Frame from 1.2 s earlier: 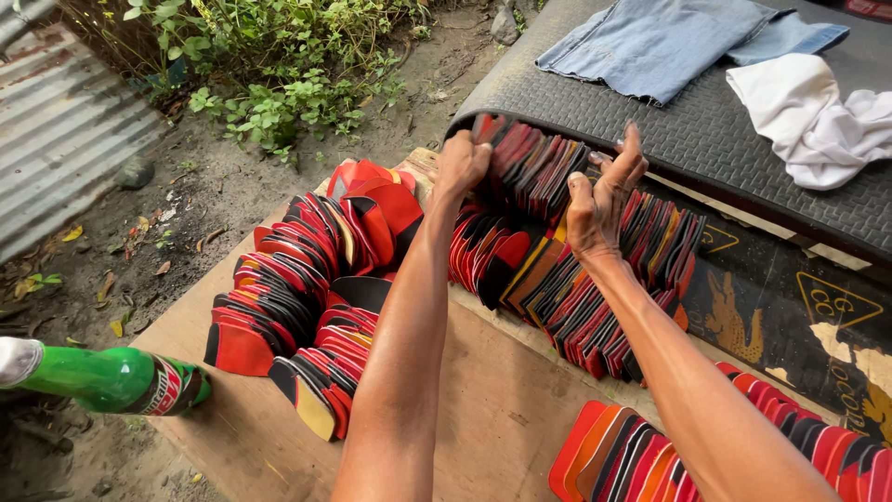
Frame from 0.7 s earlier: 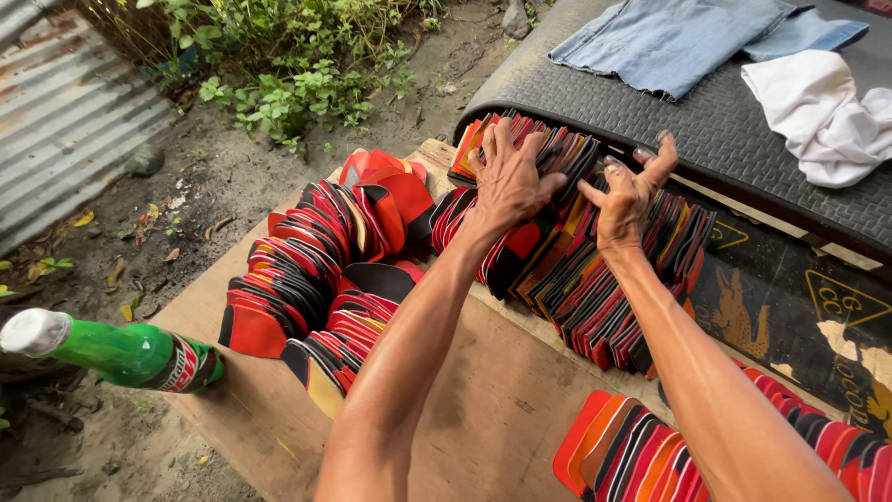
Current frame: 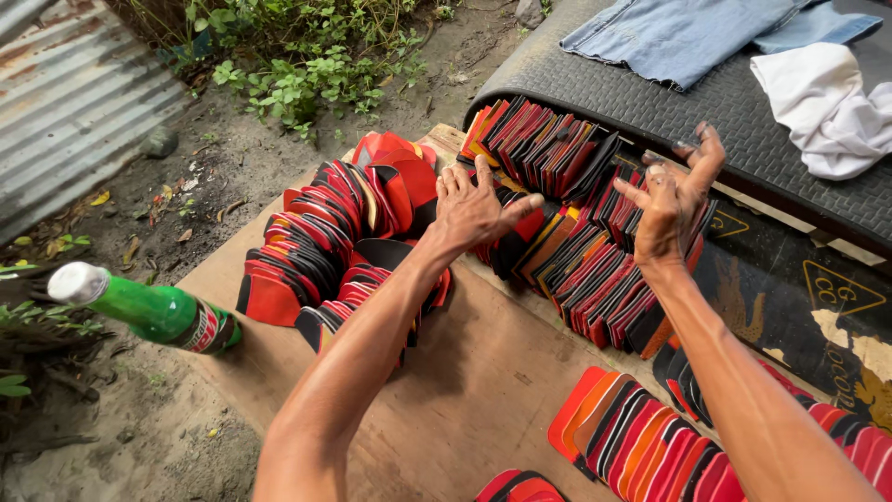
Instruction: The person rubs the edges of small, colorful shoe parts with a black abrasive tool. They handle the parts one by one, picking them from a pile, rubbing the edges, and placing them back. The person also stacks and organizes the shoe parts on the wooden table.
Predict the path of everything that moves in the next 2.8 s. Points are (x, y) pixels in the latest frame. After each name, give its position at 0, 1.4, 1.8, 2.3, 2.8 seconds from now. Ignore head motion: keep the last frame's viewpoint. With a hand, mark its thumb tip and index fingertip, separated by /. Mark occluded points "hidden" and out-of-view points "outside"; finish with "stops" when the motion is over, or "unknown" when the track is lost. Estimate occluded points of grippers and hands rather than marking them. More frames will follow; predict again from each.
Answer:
left hand: (539, 197)/(478, 150) (520, 243)/(478, 181) (491, 184)/(465, 176) (462, 188)/(464, 188) (527, 260)/(493, 196)
right hand: (658, 171)/(704, 123) (585, 234)/(614, 182) (559, 243)/(596, 194) (566, 244)/(601, 195) (580, 247)/(612, 198)

